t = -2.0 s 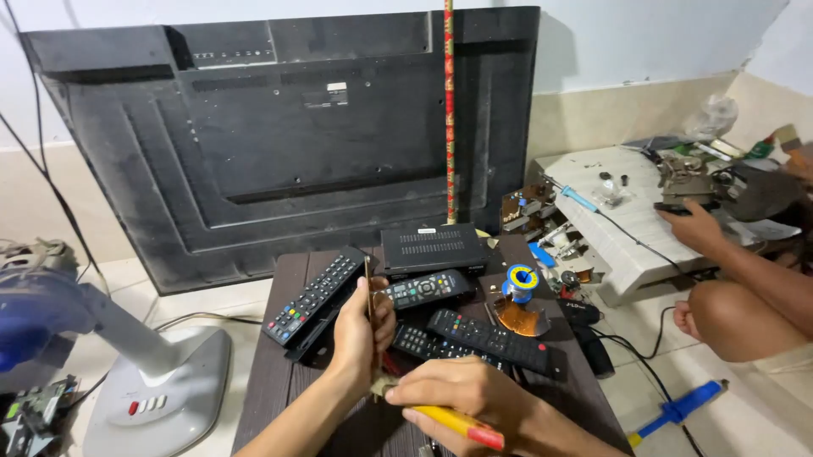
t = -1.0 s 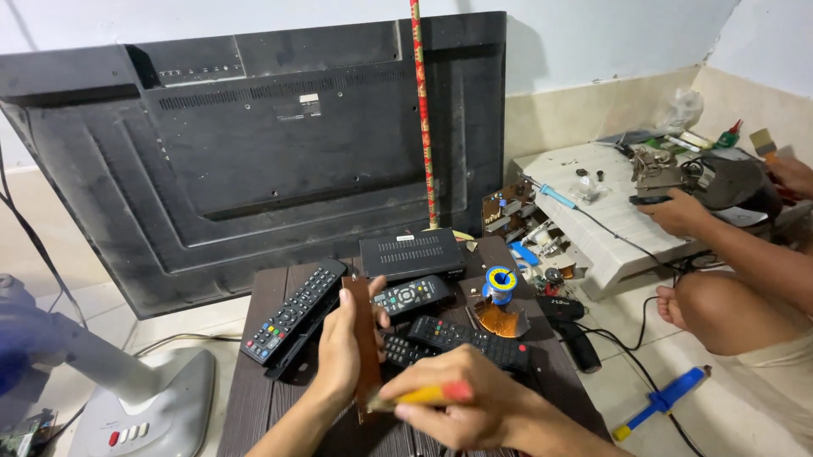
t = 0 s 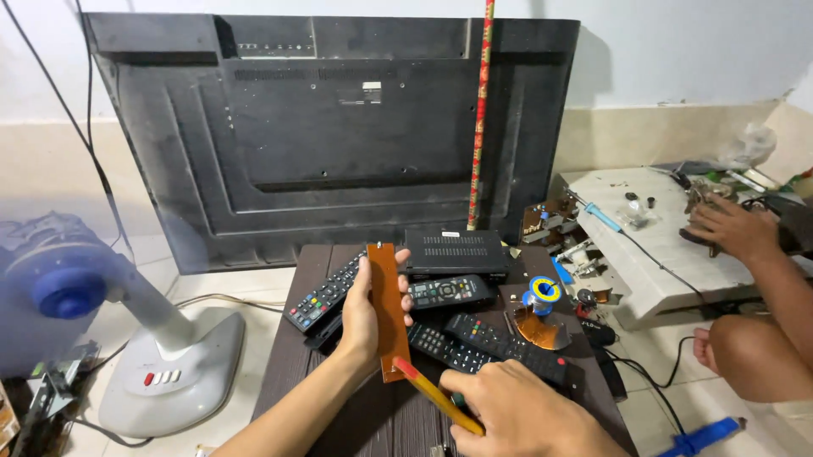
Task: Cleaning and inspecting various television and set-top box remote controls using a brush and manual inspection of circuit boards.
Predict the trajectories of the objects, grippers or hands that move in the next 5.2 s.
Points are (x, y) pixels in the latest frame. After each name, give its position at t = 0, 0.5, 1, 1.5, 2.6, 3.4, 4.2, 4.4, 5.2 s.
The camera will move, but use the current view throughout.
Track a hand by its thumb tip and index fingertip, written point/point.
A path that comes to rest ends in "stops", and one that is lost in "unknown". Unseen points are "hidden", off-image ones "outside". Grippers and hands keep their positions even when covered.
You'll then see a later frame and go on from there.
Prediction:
brown and green remote circuit board: (387, 311) (350, 284) (376, 298) (369, 296) (382, 315) (392, 320) (364, 294) (328, 275) (429, 281)
black remote front cover with buttons: (455, 353) (455, 353) (455, 353) (472, 329) (462, 351) hidden (454, 353) stops
left hand: (361, 258)/(406, 252) (313, 241)/(355, 226) (354, 250)/(394, 244) (328, 249)/(375, 237) (337, 267)/(386, 253) (354, 274)/(400, 270) (319, 252)/(367, 242) (273, 245)/(320, 226) (391, 262)/(387, 253)
right hand: (460, 427)/(468, 415) (488, 350)/(480, 342) (493, 386)/(498, 364) (503, 334)/(503, 332) (478, 345)/(468, 343) (424, 391)/(416, 387) (485, 340)/(482, 326) (439, 415)/(434, 404) (425, 314)/(426, 300)

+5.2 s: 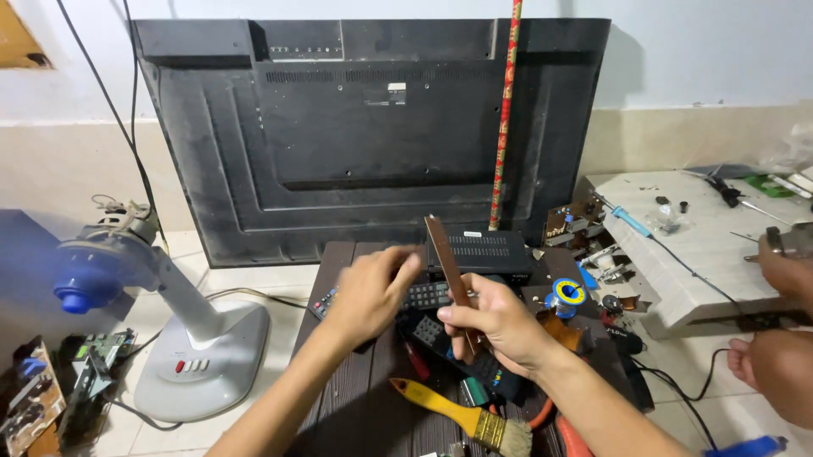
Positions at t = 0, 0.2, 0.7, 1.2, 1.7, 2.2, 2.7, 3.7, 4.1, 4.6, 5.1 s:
brown and green remote circuit board: (452, 282) (497, 285) (520, 282) (522, 274) (501, 283) (500, 284) (488, 281) (426, 266) (412, 263) (474, 306) (490, 319)
black remote back shell: hidden hidden (428, 259) (440, 252) (434, 263) (435, 262) (442, 262) (422, 263) (409, 262) (471, 298) (488, 309)
left hand: (415, 262)/(411, 253) (381, 319)/(364, 307) (416, 285)/(402, 275) (463, 264)/(457, 252) (408, 244)/(457, 248) (425, 263)/(463, 256) (440, 269)/(471, 264) (433, 262)/(447, 242) (409, 250)/(431, 236) (470, 312)/(485, 336) (482, 333)/(494, 351)
right hand: (447, 314)/(448, 301) (482, 288)/(465, 280) (545, 270)/(482, 273) (536, 277)/(501, 259) (495, 307)/(495, 276) (491, 316)/(495, 276) (478, 323)/(480, 286) (449, 342)/(446, 313) (450, 334)/(440, 315) (508, 294)/(518, 248) (518, 288)/(512, 276)

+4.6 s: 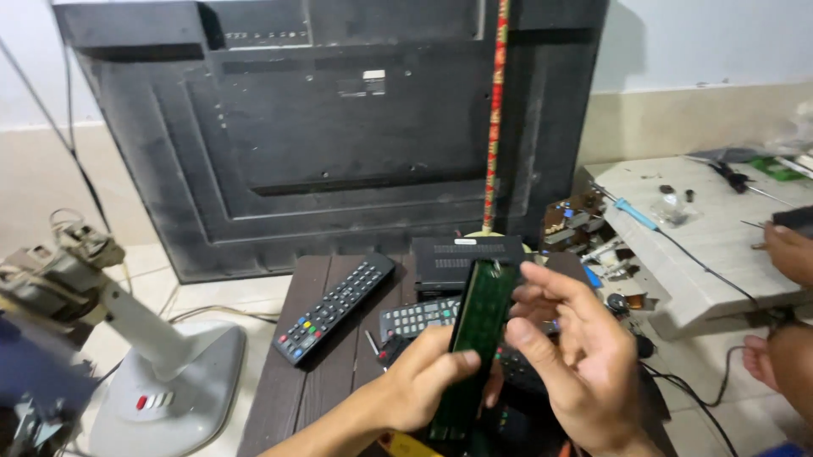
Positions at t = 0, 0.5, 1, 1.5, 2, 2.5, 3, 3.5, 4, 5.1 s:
brown and green remote circuit board: (474, 349) (493, 365) (492, 341) (500, 332) (494, 329) (494, 322) (404, 279) (375, 267) (368, 265) (415, 295)
black remote back shell: (470, 352) (488, 364) (488, 342) (498, 335) (492, 332) (493, 326) (402, 282) (374, 271) (367, 269) (411, 296)
black remote front cover with buttons: (489, 410) (489, 410) (489, 410) (489, 410) (489, 410) (489, 410) (489, 410) (458, 385) (456, 383) (501, 322)
left hand: (468, 359)/(488, 388) (484, 382)/(500, 405) (478, 363)/(503, 350) (478, 366)/(503, 323) (472, 357)/(501, 325) (465, 355)/(485, 323) (405, 270)/(424, 240) (324, 240)/(385, 218) (316, 238)/(374, 215) (404, 261)/(426, 249)
right hand: (516, 335)/(525, 275) (527, 324)/(518, 308) (547, 321)/(549, 298) (556, 316)/(554, 306) (545, 320)/(542, 295) (547, 311)/(543, 298) (478, 357)/(477, 344) (454, 405)/(463, 370) (451, 393)/(452, 374) (508, 315)/(498, 292)

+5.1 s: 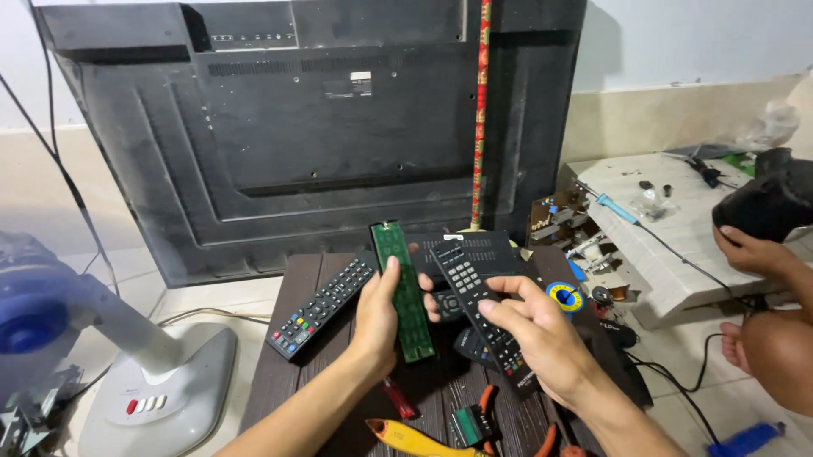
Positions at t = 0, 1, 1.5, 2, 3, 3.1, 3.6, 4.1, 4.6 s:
black remote back shell: (400, 293) (442, 311) hidden hidden hidden hidden hidden hidden hidden
black remote front cover with buttons: (485, 314) (464, 310) (461, 309) (437, 305) (412, 306) (412, 307) (411, 307) (419, 295) (432, 307)
left hand: (392, 259)/(414, 247) (429, 283)/(482, 280) (433, 288)/(474, 270) (436, 290)/(461, 264) (366, 249)/(392, 235) (368, 249)/(394, 236) (371, 249)/(392, 242) (395, 261)/(408, 246) (426, 284)/(432, 261)
right hand: (492, 308)/(483, 287) (458, 340)/(474, 294) (456, 343)/(469, 294) (449, 359)/(455, 288) (457, 345)/(453, 317) (458, 346)/(454, 315) (456, 345)/(454, 319) (462, 336)/(456, 314) (473, 324)/(466, 290)

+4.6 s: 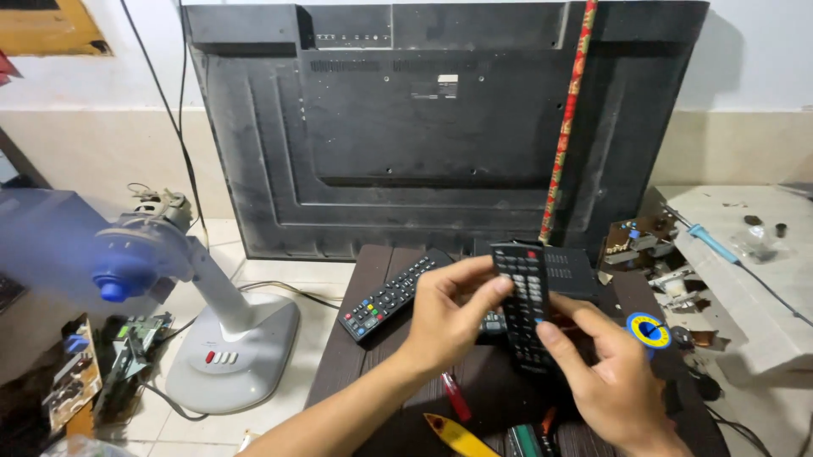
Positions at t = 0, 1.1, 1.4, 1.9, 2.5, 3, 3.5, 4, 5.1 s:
black remote back shell: hidden (532, 312) (527, 319) (527, 319) (527, 319) (524, 324) (522, 327) (525, 326) (511, 328)
black remote front cover with buttons: (526, 308) (534, 325) (532, 331) (539, 331) (541, 326) (541, 332) (542, 335) (542, 334) (521, 336)
left hand: (505, 288)/(513, 266) (521, 319)/(531, 278) (515, 321)/(530, 284) (514, 312)/(539, 254) (517, 336)/(526, 262) (514, 341)/(521, 266) (517, 354)/(526, 279) (520, 361)/(526, 284) (519, 330)/(523, 275)
right hand: (546, 336)/(542, 300) (551, 346)/(533, 317) (543, 353)/(533, 323) (562, 345)/(557, 295) (533, 367)/(550, 292) (525, 369)/(535, 295) (524, 378)/(532, 305) (524, 377)/(530, 308) (539, 360)/(535, 311)

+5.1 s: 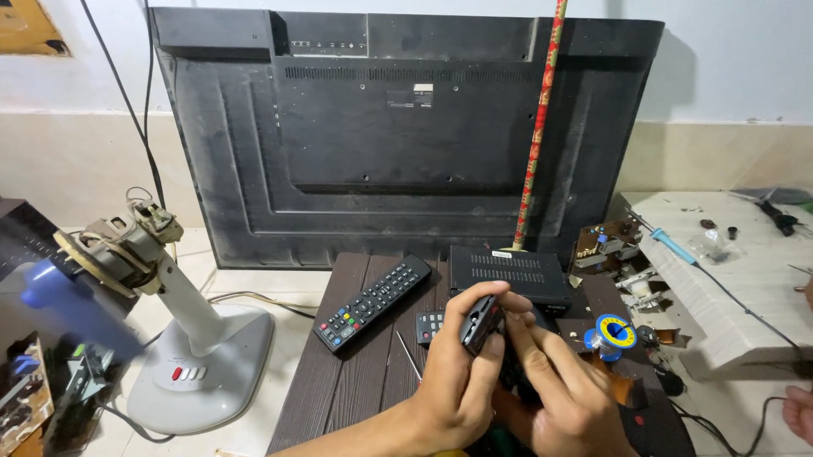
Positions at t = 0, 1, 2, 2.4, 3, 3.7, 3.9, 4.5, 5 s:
black remote back shell: (490, 338) (504, 351) hidden hidden hidden hidden hidden hidden hidden
black remote front cover with buttons: (500, 345) (513, 359) (467, 350) (445, 328) (438, 320) (454, 333) (466, 316) (487, 305) (487, 311)
left hand: (499, 340)/(502, 285) (518, 354)/(525, 303) (423, 289)/(458, 275) (391, 256)/(418, 240) (383, 251)/(401, 235) (405, 261)/(421, 242) (444, 268)/(450, 242) (489, 302)/(493, 270) (493, 304)/(502, 298)
right hand: (517, 368)/(513, 320) (501, 371)/(517, 334) (499, 381)/(484, 369) (493, 369)/(480, 383) (476, 397)/(464, 381) (474, 407)/(475, 406) (479, 389)/(476, 384) (499, 366)/(510, 337) (491, 382)/(514, 348)

